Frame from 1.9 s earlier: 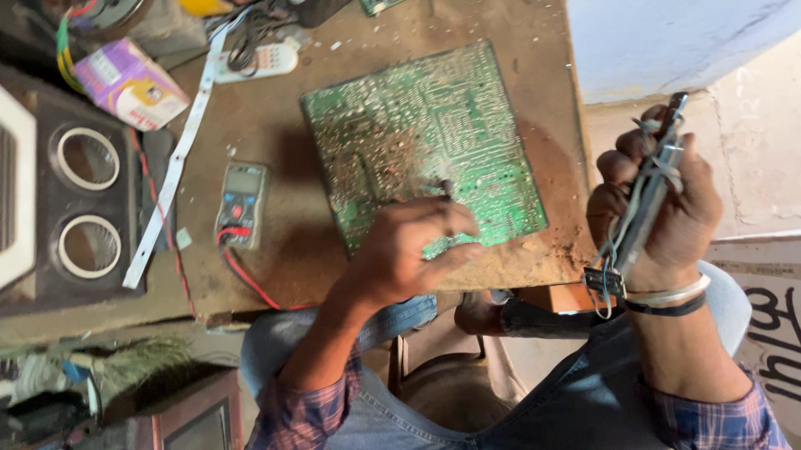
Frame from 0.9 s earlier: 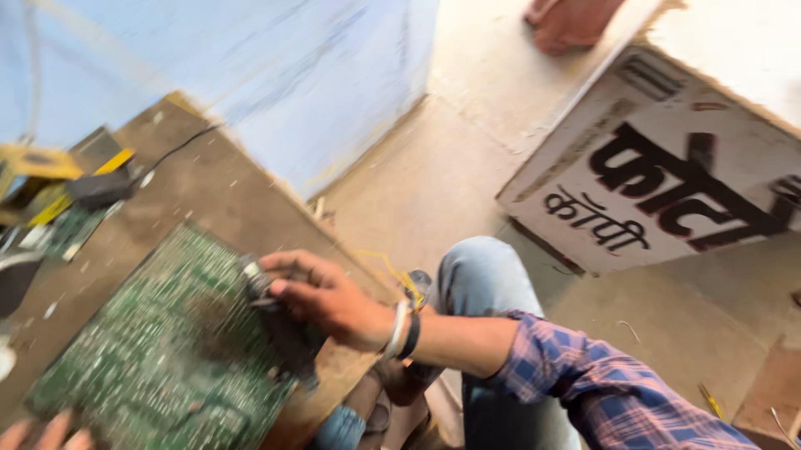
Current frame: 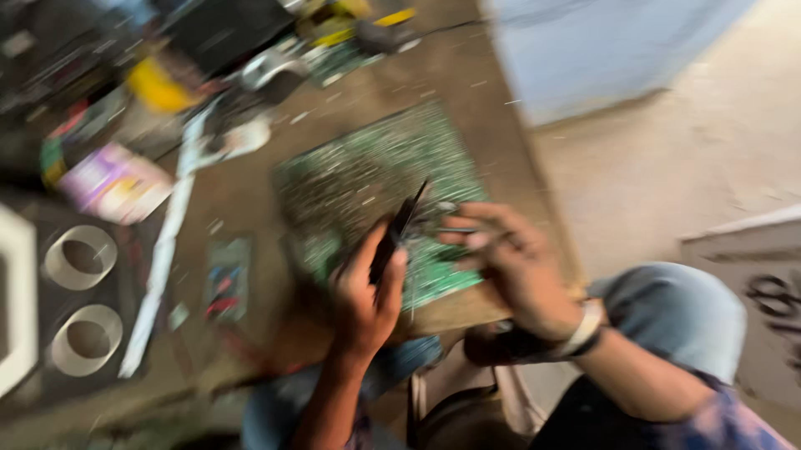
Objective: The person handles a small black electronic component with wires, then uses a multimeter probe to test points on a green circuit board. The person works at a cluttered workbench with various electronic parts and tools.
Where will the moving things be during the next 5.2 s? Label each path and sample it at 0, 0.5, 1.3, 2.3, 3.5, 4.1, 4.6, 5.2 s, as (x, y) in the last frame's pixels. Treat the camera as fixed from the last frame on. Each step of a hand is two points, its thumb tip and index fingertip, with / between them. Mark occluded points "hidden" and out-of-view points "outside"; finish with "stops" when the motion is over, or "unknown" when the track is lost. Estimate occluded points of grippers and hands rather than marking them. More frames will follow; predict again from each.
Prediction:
black button panel with wires: (393, 240) (394, 235) (354, 220) (397, 267) (396, 268) (290, 237) (346, 248) (398, 260)
left hand: (399, 250)/(386, 217) (404, 257)/(374, 208) (372, 232)/(357, 207) (399, 286)/(386, 253) (396, 283)/(408, 251) (276, 227)/(271, 216) (355, 244)/(368, 226) (408, 277)/(421, 256)
right hand: (479, 237)/(466, 204) (416, 294)/(405, 224) (466, 212)/(440, 209) (468, 203)/(474, 194) (419, 267)/(397, 218) (472, 204)/(457, 190) (457, 236)/(452, 215) (638, 133)/(633, 88)

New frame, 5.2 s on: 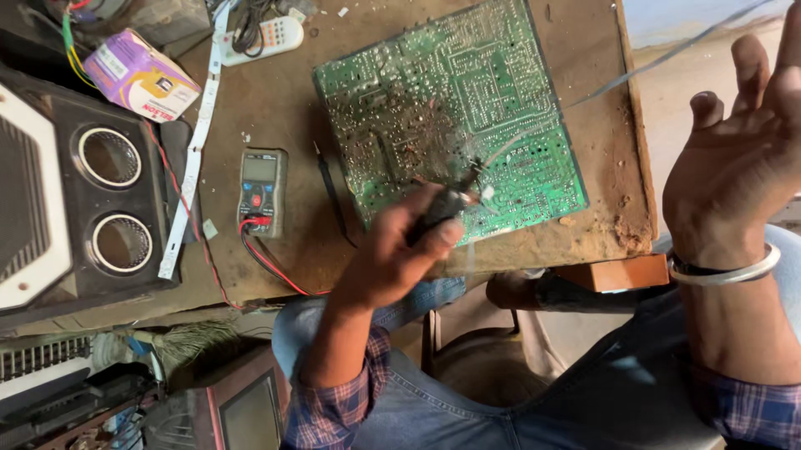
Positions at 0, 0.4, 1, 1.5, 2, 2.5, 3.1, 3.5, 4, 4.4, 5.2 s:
black button panel with wires: (442, 210) (405, 206) (462, 237) (413, 198) (275, 179) (431, 194) (457, 231) (441, 215) (446, 215) (447, 208) (449, 182)
left hand: (456, 231)/(469, 209) (422, 221)/(428, 218) (481, 265)/(466, 260) (430, 216)/(447, 203) (246, 165)/(287, 168) (426, 213)/(456, 186) (490, 231)/(491, 207) (468, 195)/(464, 167) (477, 202)/(470, 177) (486, 200)/(479, 180) (487, 163)/(492, 150)
right hand: (784, 95)/(791, 33) (581, 159)/(582, 139) (507, 222)/(510, 208) (598, 163)/(588, 179) (778, 80)/(741, 94) (633, 159)/(620, 188) (664, 99)/(650, 111) (521, 215)/(539, 209) (499, 209)/(513, 179) (509, 207)/(523, 181) (541, 165)/(524, 177)

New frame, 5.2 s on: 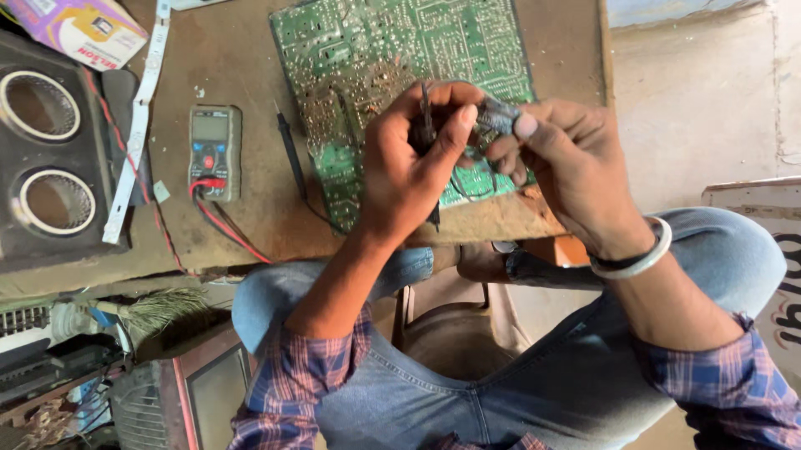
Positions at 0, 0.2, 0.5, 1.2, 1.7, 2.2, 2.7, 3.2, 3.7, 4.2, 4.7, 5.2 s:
black button panel with wires: (424, 135) (414, 145) (420, 156) (430, 169) (430, 167) (429, 169) (430, 168) (433, 170) (438, 172) (434, 167) (435, 170) (440, 170)
left hand: (466, 114)/(472, 101) (451, 118)/(457, 106) (448, 131)/(459, 119) (463, 149)/(463, 129) (462, 140)/(462, 136) (452, 133)/(464, 136) (456, 136)/(463, 126) (468, 148)/(460, 138) (470, 149)/(465, 142) (459, 143)/(462, 134) (463, 149)/(465, 132) (469, 151)/(470, 135)
right hand: (524, 120)/(505, 133) (506, 130)/(496, 139) (502, 130)/(496, 135) (490, 150)/(491, 147) (493, 146)/(491, 144) (499, 127)/(492, 148) (488, 145)/(487, 152) (485, 153)/(490, 150) (487, 151)/(497, 154) (495, 148)/(493, 147) (492, 152)/(496, 152) (482, 154)/(494, 150)

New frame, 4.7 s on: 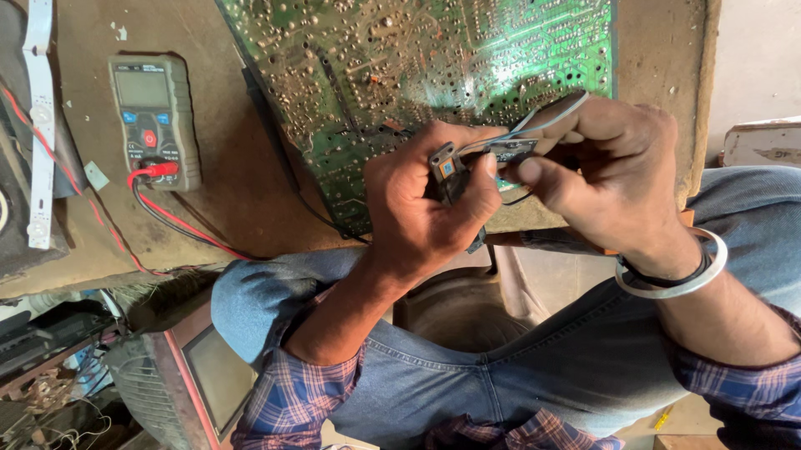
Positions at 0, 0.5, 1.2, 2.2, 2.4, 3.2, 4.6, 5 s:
black button panel with wires: (451, 183) (457, 185) (459, 195) (448, 197) (440, 224) (490, 186) (673, 83) (701, 60)
left hand: (489, 159)/(493, 135) (499, 163)/(499, 140) (498, 158)/(492, 142) (490, 143)/(488, 136) (420, 126)/(430, 112) (303, 125)/(311, 93) (483, 154)/(410, 99) (478, 185)/(449, 173)
right hand: (526, 156)/(529, 155) (514, 162)/(528, 153) (515, 158)/(514, 138) (521, 140)/(517, 142) (524, 163)/(517, 137) (515, 206)/(558, 149) (690, 143)/(621, 150) (646, 117)/(620, 126)

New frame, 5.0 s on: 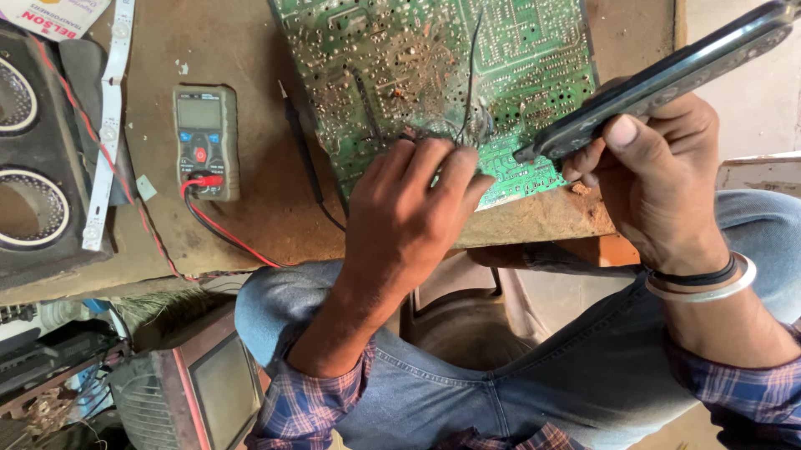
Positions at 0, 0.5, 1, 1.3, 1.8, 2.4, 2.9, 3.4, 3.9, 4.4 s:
black button panel with wires: (657, 85) (613, 156) (585, 178) (591, 174) (583, 169) (593, 167) (645, 102) (551, 115) (495, 164) (476, 155)
left hand: (486, 185)/(462, 172) (466, 157)/(455, 122) (444, 149)/(437, 136) (453, 148)/(456, 118) (451, 156)/(452, 121) (455, 158)/(454, 123) (445, 153)/(437, 115) (452, 160)/(440, 121) (457, 165)/(449, 132) (430, 161)/(431, 121)
right hand: (620, 128)/(601, 137) (551, 167)/(558, 128) (525, 188)/(531, 144) (527, 192)/(526, 152) (528, 184)/(527, 140) (535, 184)/(531, 145) (613, 128)/(566, 140) (538, 159)/(556, 135) (502, 184)/(494, 147) (493, 179)/(519, 156)

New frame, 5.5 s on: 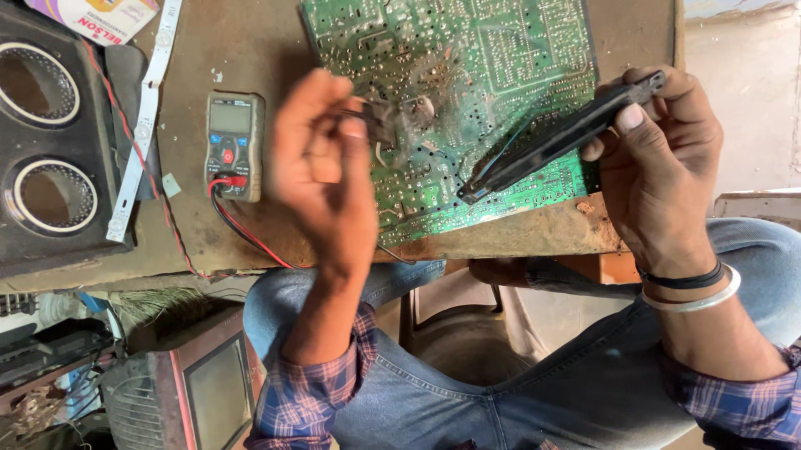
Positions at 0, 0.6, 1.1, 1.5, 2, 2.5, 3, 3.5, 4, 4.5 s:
black button panel with wires: (563, 135) (530, 138) (529, 156) (613, 81) (553, 126) (496, 166) (546, 130) (541, 137) (522, 176) (533, 160)
left hand: (354, 121)/(327, 90) (398, 131)/(398, 90) (415, 125)/(421, 110) (370, 117)/(401, 113) (481, 143)/(499, 117) (483, 157)/(472, 147) (491, 160)/(495, 122) (480, 163)/(491, 113) (463, 198)/(479, 142) (465, 192)/(476, 129)
right hand: (633, 107)/(637, 86) (561, 156)/(581, 128) (531, 178)/(532, 131) (586, 134)/(601, 110) (570, 126)/(532, 131) (512, 190)/(504, 179) (602, 116)/(611, 79) (592, 122)/(602, 97) (578, 156)/(580, 128) (591, 150)/(582, 111)

